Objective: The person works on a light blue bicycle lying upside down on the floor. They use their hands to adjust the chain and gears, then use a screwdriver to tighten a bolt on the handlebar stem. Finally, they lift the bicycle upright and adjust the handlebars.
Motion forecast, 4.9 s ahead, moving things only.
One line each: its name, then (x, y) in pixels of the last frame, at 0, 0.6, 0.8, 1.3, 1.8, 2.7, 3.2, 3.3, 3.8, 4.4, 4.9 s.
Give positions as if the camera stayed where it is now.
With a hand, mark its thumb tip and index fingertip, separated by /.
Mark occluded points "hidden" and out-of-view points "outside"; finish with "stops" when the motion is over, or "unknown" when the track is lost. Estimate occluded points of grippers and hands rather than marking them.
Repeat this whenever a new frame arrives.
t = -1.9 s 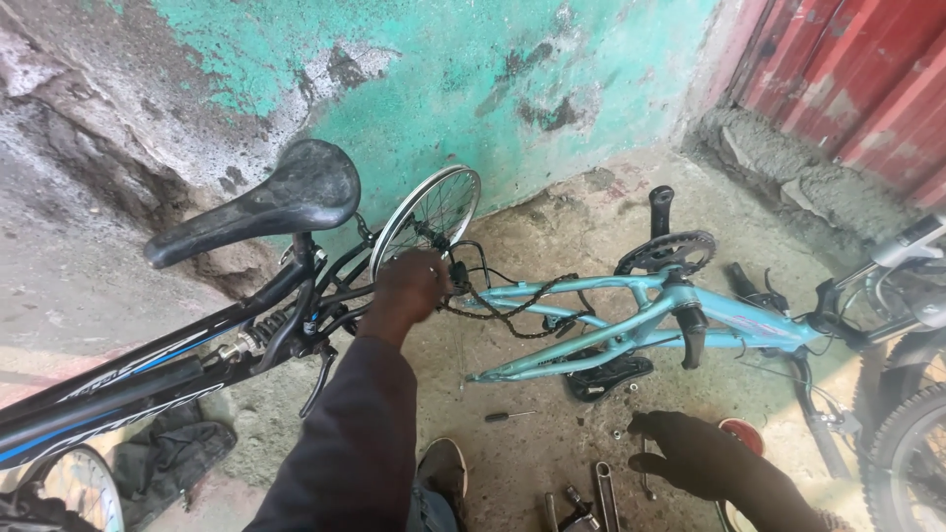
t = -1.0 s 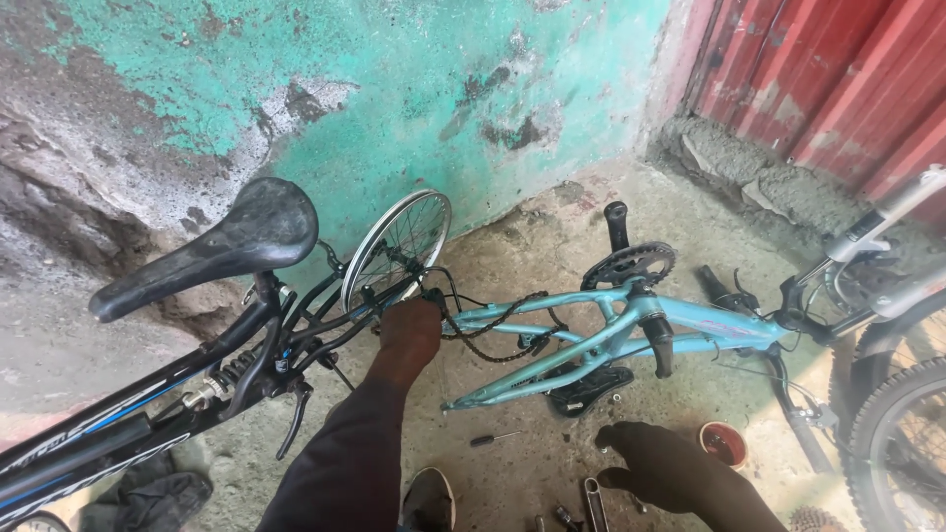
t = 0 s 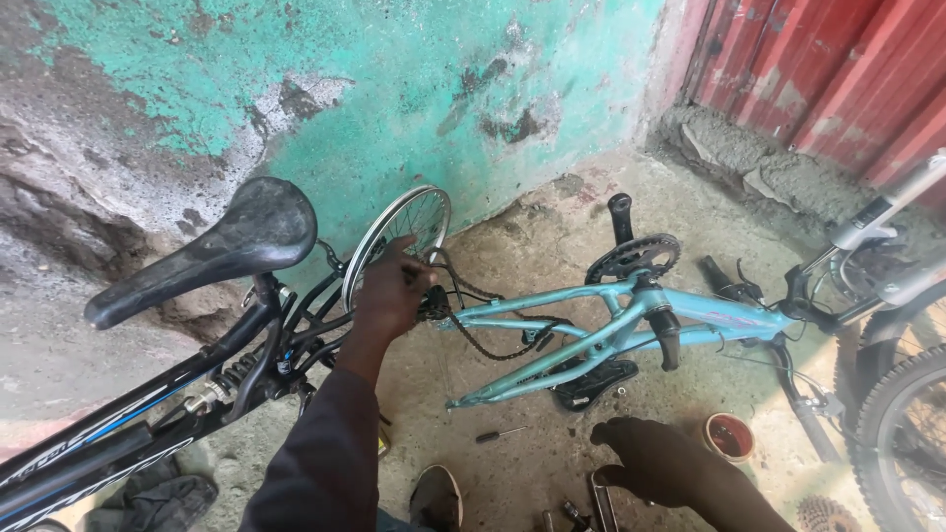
bicycle chain: (485, 300) (481, 324) (507, 344) (522, 340) (538, 272) (497, 299) (518, 312) (519, 307) (523, 285) (528, 256) (542, 235)
left hand: (424, 279)/(419, 252) (434, 285)/(425, 283) (498, 322)/(487, 330) (500, 343)/(495, 343) (521, 255)/(520, 264) (522, 239)/(528, 253) (546, 312)/(523, 310) (548, 315)/(520, 316) (528, 317)/(515, 317) (578, 218)/(575, 223) (585, 165)/(582, 162)
right hand: (604, 478)/(599, 442) (601, 475)/(595, 442) (600, 476)/(592, 441) (599, 475)/(590, 438) (598, 462)/(590, 427) (528, 327)/(530, 308) (529, 339)/(528, 325) (514, 369)/(513, 364) (547, 430)/(553, 414) (547, 430)/(553, 409) (539, 423)/(554, 405)

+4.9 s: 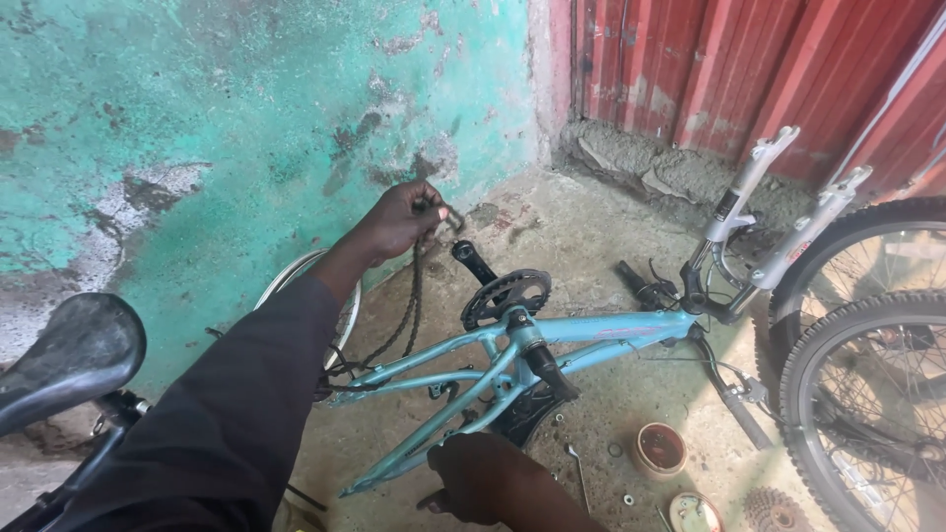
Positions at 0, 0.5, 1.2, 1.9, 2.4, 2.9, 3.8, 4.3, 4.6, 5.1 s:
bicycle chain: (415, 296) (426, 301) (371, 323) (369, 305) (388, 351) (383, 341) (376, 345) (427, 352) (432, 348) (421, 342)
left hand: (443, 218)/(439, 215) (452, 228)/(457, 228) (383, 277)/(389, 251) (248, 387)/(277, 390) (348, 404)/(308, 402) (242, 378)/(255, 390) (288, 363)/(285, 370) (300, 357)/(295, 363) stops
right hand: (432, 510)/(452, 481) (499, 347)/(493, 327) (429, 275)/(428, 281) (460, 202)/(460, 202) (550, 248)/(550, 254) (567, 215)/(561, 236) (502, 228)/(500, 214) (584, 292)/(573, 275) (595, 275)/(583, 285) (595, 251)/(576, 291)

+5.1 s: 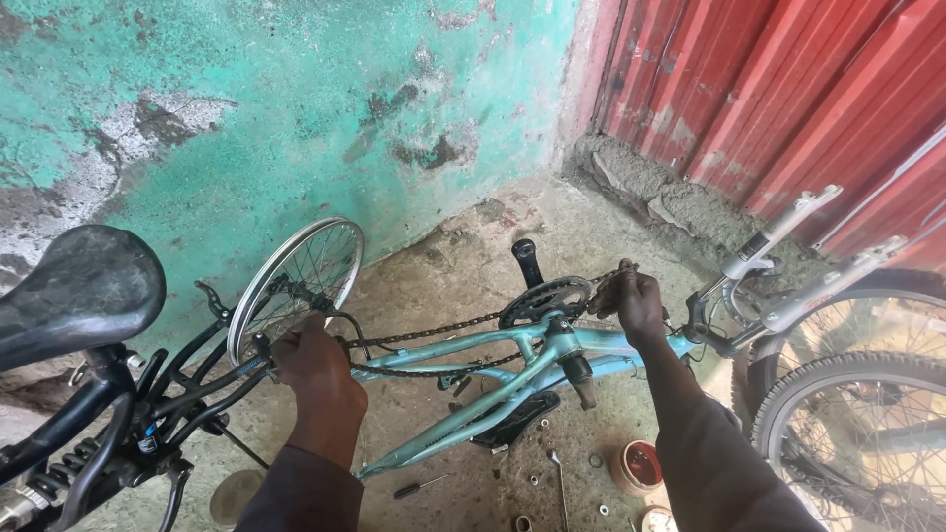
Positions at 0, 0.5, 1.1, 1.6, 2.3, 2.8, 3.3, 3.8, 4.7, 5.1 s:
bicycle chain: (470, 322) (464, 325) (450, 322) (451, 330) (464, 326) (440, 340) (356, 386) stops
left hand: (312, 320)/(305, 324) (307, 319)/(301, 325) (277, 301)/(267, 323) (274, 331)/(282, 318) (316, 297)/(295, 305) (349, 302)/(348, 292) (296, 343)/(284, 348) (274, 320)/(266, 330) (319, 333)/(310, 330) (440, 351)/(437, 343)
right hand: (627, 260)/(601, 296) (629, 248)/(601, 282) (579, 242)/(554, 240) (593, 284)/(589, 270) (586, 304)/(595, 297) (590, 311)/(587, 311) (636, 386)/(603, 385) (521, 398)/(497, 404) (561, 416)/(564, 409) (503, 415)/(492, 427)

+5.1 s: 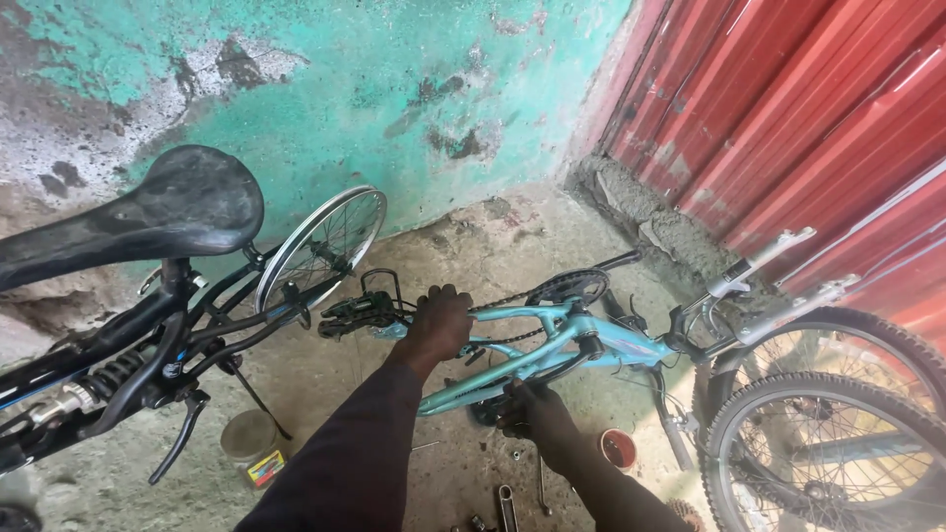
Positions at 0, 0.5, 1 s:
right hand: (521, 381)/(507, 392) (540, 358)/(523, 380) (688, 303)/(665, 308)

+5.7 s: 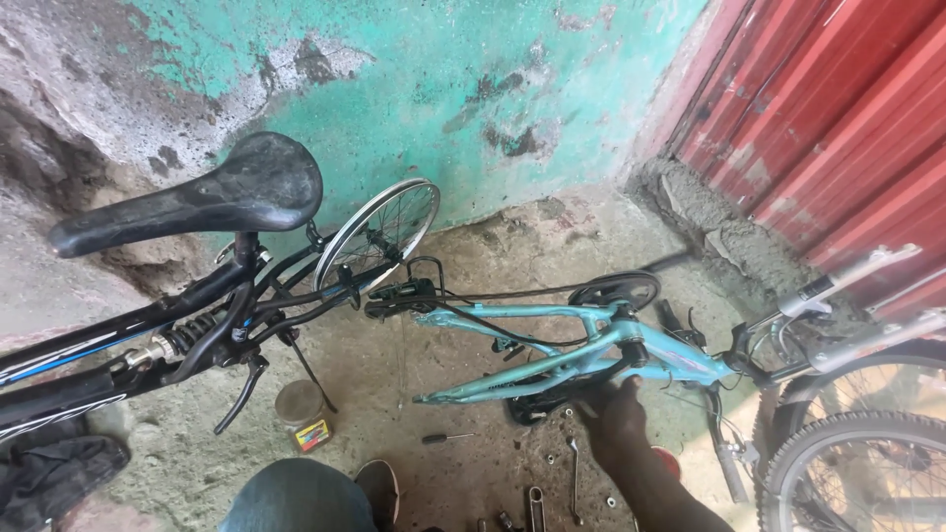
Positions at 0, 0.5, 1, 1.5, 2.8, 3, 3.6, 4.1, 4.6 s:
light blue bicycle frame: (613, 334) (613, 334) (606, 326) (609, 334) (581, 302) (588, 299) (591, 304) (587, 324) (595, 321)
left hand: outside (501, 301)/(480, 266) (459, 303)/(423, 282) (464, 306)/(427, 278) (443, 420)/(410, 388) (434, 404)/(426, 391) (434, 402)/(423, 398) (405, 328)/(399, 318) (411, 317)/(413, 287)
right hand: (639, 378)/(585, 376) (668, 366)/(635, 370) (747, 376)/(697, 369) (591, 335)/(581, 340) (578, 334)/(572, 333) (591, 331)/(587, 337) (592, 335)/(584, 340) (561, 342)/(563, 347) (562, 332)/(563, 343)

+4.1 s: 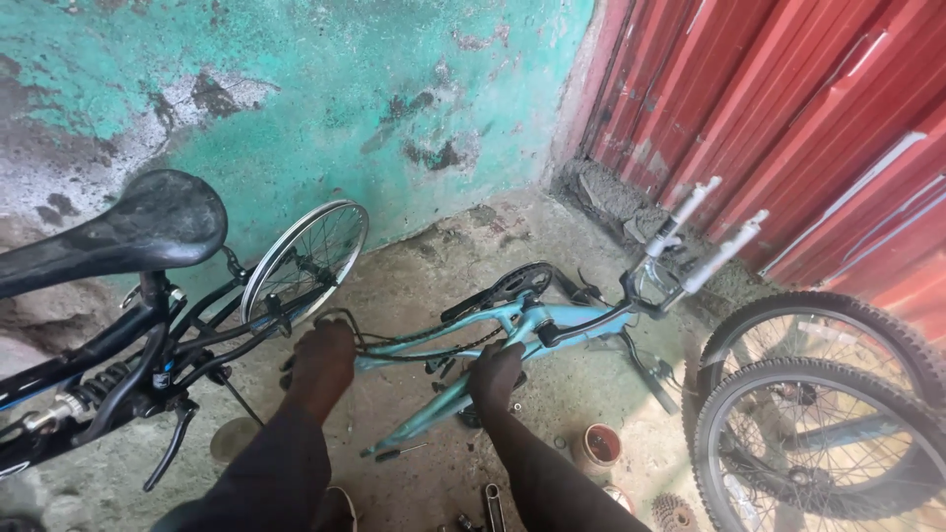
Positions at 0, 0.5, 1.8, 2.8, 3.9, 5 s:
light blue bicycle frame: (525, 325) (533, 322) (535, 331) (512, 330) (477, 328) (521, 291)
left hand: (339, 351)/(333, 342) (347, 339)/(346, 310) (519, 358)/(494, 363) (502, 368)/(482, 375) (447, 365)/(431, 383) (492, 301)/(468, 309)
right hand: (494, 345)/(498, 350) (496, 336)/(500, 346) (734, 315)/(735, 337) (769, 241)/(772, 254) (712, 197)/(726, 199) (775, 284)/(779, 296)

